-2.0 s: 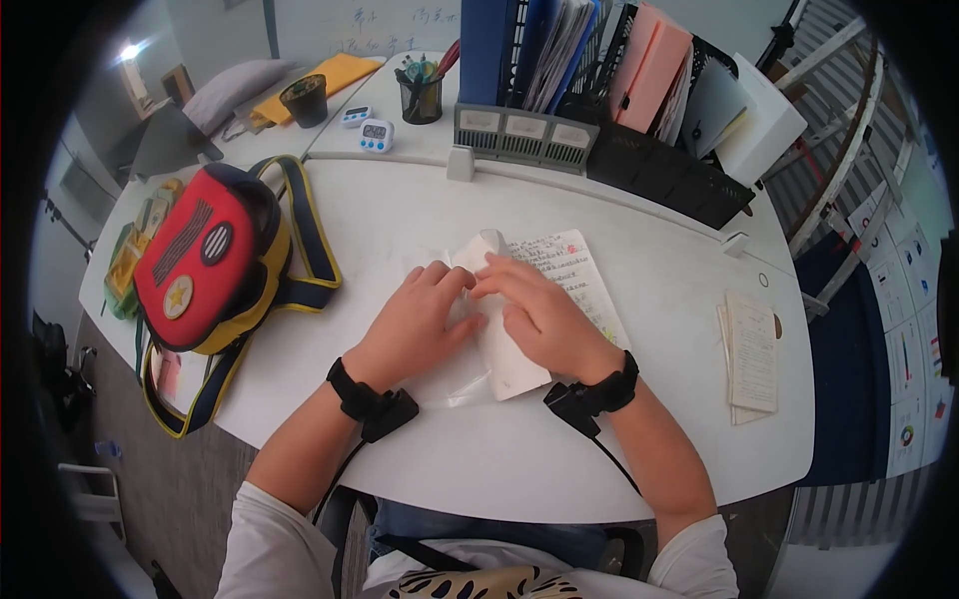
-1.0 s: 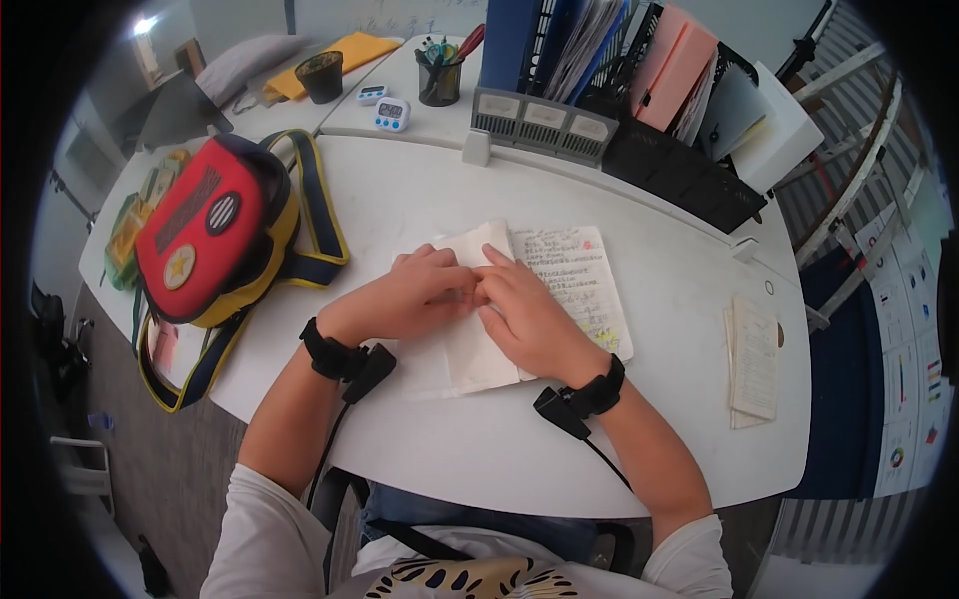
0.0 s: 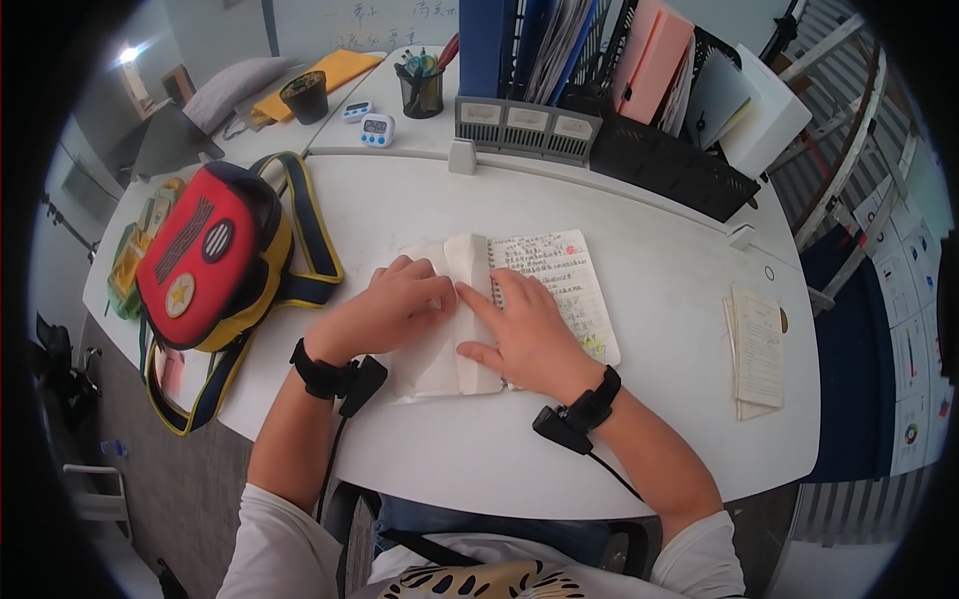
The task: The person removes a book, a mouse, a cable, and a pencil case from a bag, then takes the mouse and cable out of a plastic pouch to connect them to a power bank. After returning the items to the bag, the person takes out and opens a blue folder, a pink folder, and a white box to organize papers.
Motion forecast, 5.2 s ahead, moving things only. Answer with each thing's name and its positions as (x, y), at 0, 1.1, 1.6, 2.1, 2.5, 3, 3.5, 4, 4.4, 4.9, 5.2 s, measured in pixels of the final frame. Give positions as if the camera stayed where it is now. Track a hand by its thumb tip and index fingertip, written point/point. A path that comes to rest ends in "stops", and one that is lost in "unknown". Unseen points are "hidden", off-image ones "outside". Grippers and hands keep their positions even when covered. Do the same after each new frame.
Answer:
purple spiral notebook: (509, 314) (504, 318) (501, 319) (499, 318) (496, 319) (504, 325) (525, 339) (535, 350) (532, 357) (538, 361) (539, 361)
clear plastic notebook cover: (437, 329) (428, 329) (428, 335) (426, 333) (426, 335) (428, 341) (459, 359) (467, 366) (464, 373) (470, 372) (474, 372)
left hand: (434, 318)/(441, 312) (425, 316)/(439, 290) (432, 297)/(430, 282) (427, 269)/(414, 270) (407, 265)/(405, 255) (418, 255)/(414, 268) (447, 279)/(444, 290) (452, 282)/(445, 294) stops
right hand: (467, 342)/(470, 289) (462, 366)/(461, 312) (464, 367)/(461, 313) (465, 368)/(459, 313) (469, 368)/(462, 314) (469, 344)/(465, 297) (476, 313)/(471, 291) (501, 300)/(513, 285) (504, 299)/(516, 286) (497, 297)/(510, 288) (494, 297)/(503, 286)

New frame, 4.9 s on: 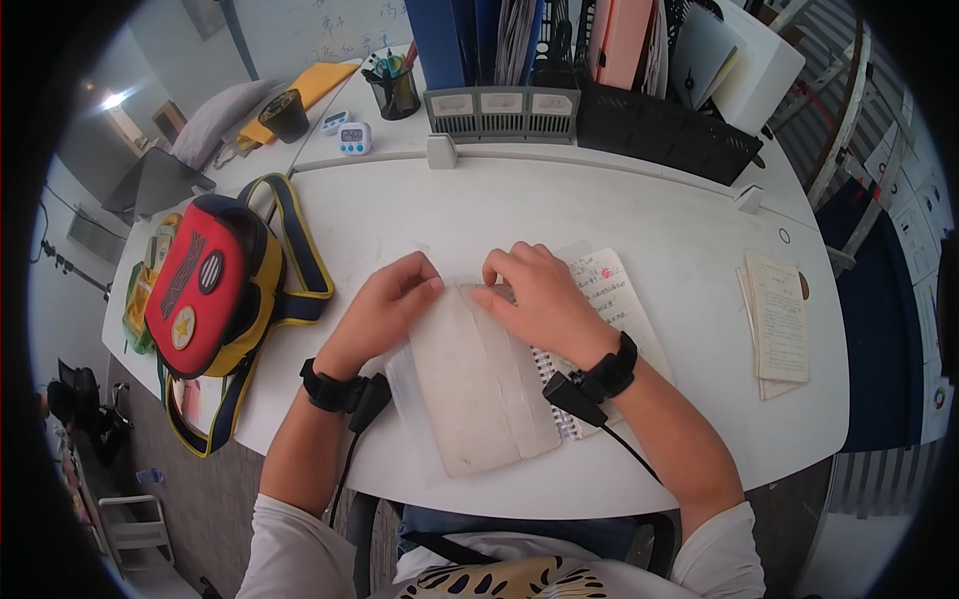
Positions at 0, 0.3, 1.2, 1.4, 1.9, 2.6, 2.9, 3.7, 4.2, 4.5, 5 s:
purple spiral notebook: (532, 356) (532, 356) (539, 365) (537, 366) (529, 360) (523, 341) (521, 351) (525, 370) (520, 348) (522, 326) (499, 311)
clear plastic notebook cover: (462, 374) (465, 374) (475, 383) (473, 384) (465, 371) (456, 334) (451, 346) (460, 365) (460, 337) (490, 316) (499, 311)
left hand: (438, 283)/(433, 295) (439, 284)/(435, 294) (451, 296)/(447, 306) (449, 295)/(445, 305) (431, 266)/(438, 271) (443, 284)/(441, 253) (420, 258)/(434, 258) (441, 272)/(466, 274) (452, 300)/(458, 286) (347, 227)/(439, 247) (469, 258)/(455, 243)
right hand: (482, 294)/(496, 282) (476, 294)/(487, 281) (473, 294)/(482, 292) (475, 291)/(482, 290) (504, 280)/(513, 279) (515, 252)/(520, 251) (507, 265)/(512, 269) (495, 279)/(503, 291) (507, 251)/(509, 256) (575, 223)/(577, 222) (553, 274)/(560, 267)

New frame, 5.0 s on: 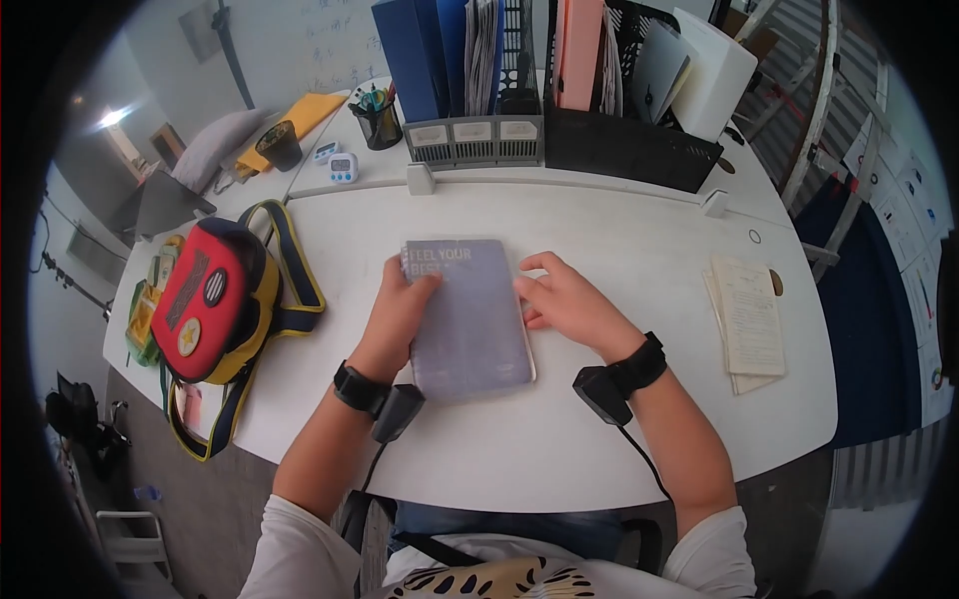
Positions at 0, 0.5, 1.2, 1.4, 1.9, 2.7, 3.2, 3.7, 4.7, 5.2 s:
purple spiral notebook: (469, 317) (482, 316) (465, 333) (473, 337) (469, 333) (442, 345) stops
clear plastic notebook cover: (469, 317) (505, 306) (540, 315) (545, 317) (551, 321) (535, 335) stops
left hand: (440, 271)/(430, 259) (466, 276)/(487, 277) (418, 267)/(416, 262) (431, 285)/(423, 260) (423, 268)/(428, 247) (434, 324)/(405, 266) (435, 324)/(406, 268) (437, 325)/(408, 270) (392, 368)/(403, 359) (389, 418)/(393, 409)
right hand: (514, 282)/(524, 277) (503, 275)/(486, 289) (566, 280)/(591, 255) (533, 313)/(553, 277) (510, 303)/(518, 272) (530, 336)/(543, 275) (547, 326)/(539, 271) (552, 320)/(531, 289) (555, 320)/(536, 294) (556, 321)/(540, 304)

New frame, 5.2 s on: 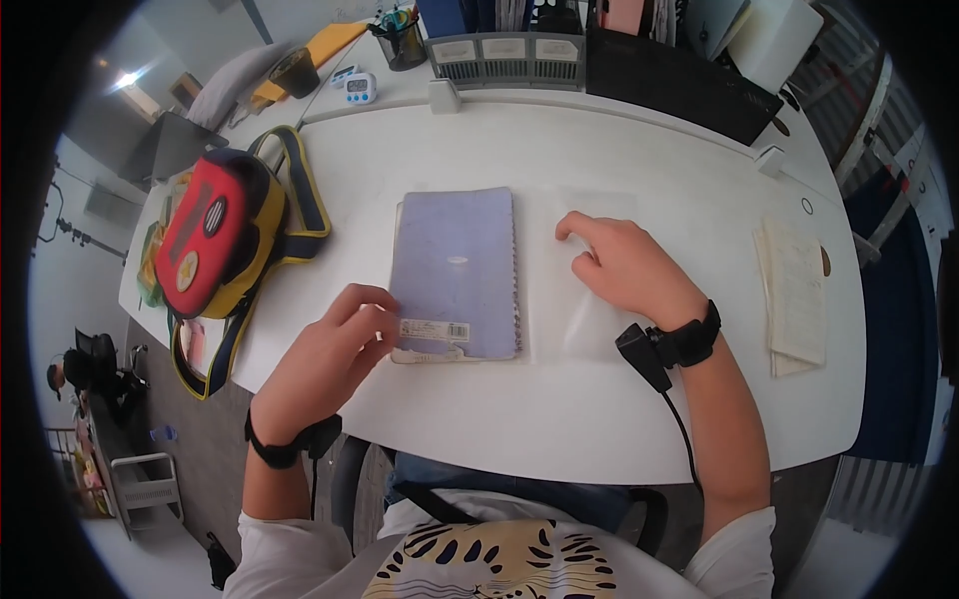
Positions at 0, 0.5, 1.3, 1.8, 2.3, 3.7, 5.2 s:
purple spiral notebook: (456, 274) (467, 280) (491, 271) (494, 272) (510, 271) (529, 282) (549, 258)
clear plastic notebook cover: (566, 279) (590, 274) (611, 279) (620, 290) (619, 288) (614, 295) (549, 258)
left hand: (384, 358)/(388, 348) (535, 327)/(541, 226) (543, 349)/(578, 284) (542, 355)/(565, 291) (555, 306)/(582, 260) (519, 269)/(523, 218) (469, 186)/(487, 194)
right hand: (590, 259)/(572, 238) (571, 273)/(578, 248) (581, 283)/(596, 283) (581, 312)/(600, 314) (585, 302)/(601, 307) (642, 242)/(661, 202) (567, 307)/(561, 263)

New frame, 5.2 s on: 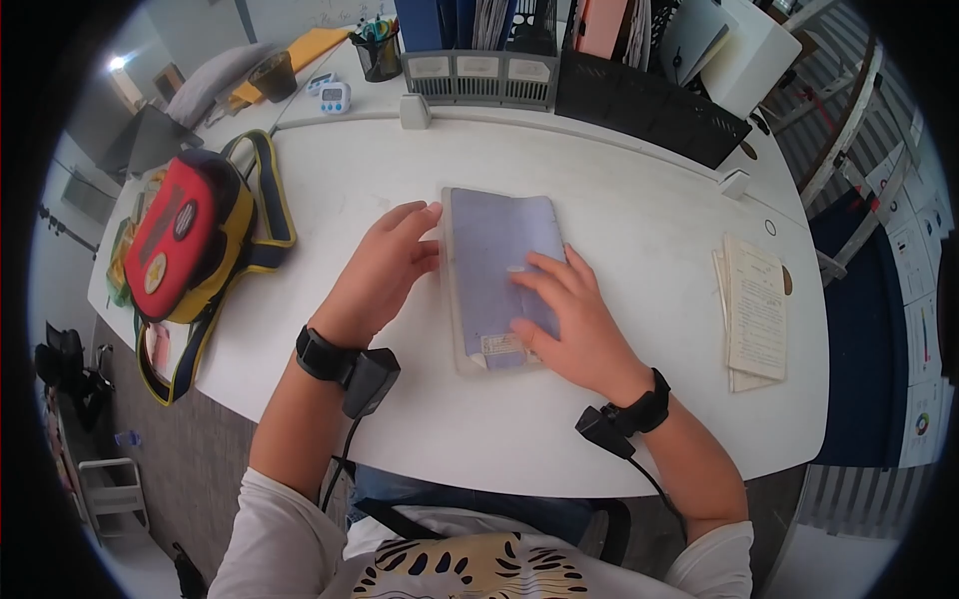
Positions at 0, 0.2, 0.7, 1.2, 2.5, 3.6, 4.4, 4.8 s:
purple spiral notebook: (506, 277) (501, 281) (505, 279) (504, 277) (552, 244) (531, 287) (488, 270) (496, 238)
clear plastic notebook cover: (506, 277) (501, 281) (505, 279) (504, 277) (552, 244) (531, 287) (435, 254) (430, 228)
left hand: (431, 205)/(449, 212) (464, 232)/(465, 230) (452, 219)/(456, 212) (411, 189)/(441, 186) (485, 266)/(496, 232) (490, 253)/(478, 220) (398, 217)/(406, 226) (410, 233)/(442, 225)
right hand: (522, 325)/(518, 282) (523, 319)/(520, 281) (525, 316)/(523, 281) (529, 303)/(537, 257) (550, 307)/(564, 260) (581, 260)/(567, 243) (569, 265)/(566, 233) (599, 242)/(587, 219)

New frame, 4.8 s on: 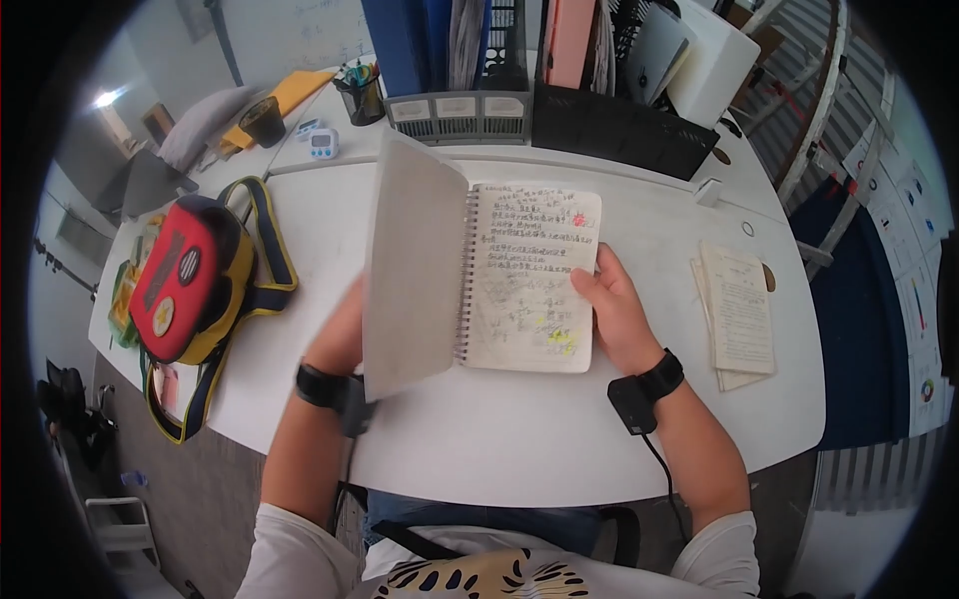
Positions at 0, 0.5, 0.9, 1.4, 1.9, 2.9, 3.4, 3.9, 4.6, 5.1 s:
purple spiral notebook: (479, 274) (482, 275) (360, 289) (244, 283) (181, 271) hidden hidden hidden hidden hidden
clear plastic notebook cover: (420, 270) (482, 275) (360, 289) (244, 283) (181, 271) hidden hidden hidden hidden hidden
yellowed booklet with clear cover: (737, 308) (737, 308) (737, 308) (737, 308) (737, 308) (733, 310) (593, 331) (488, 344) (493, 333) (483, 343)
left hand: (402, 276)/(431, 265) (426, 335)/(433, 312) (323, 369)/(303, 323) (112, 284)/(113, 277) (112, 287)/(118, 276) (506, 362)/(518, 360) (485, 298)/(495, 302) (447, 265)/(453, 267) (457, 264)/(460, 276) (401, 223)/(428, 256)
right hand: (574, 269)/(563, 247) (502, 335)/(507, 298) (389, 348)/(387, 347) (281, 294)/(275, 314) (187, 270)/(187, 284) (706, 355)/(734, 325) (594, 359)/(615, 348) (524, 317)/(537, 282) (529, 260)/(538, 244) (473, 289)/(466, 263)

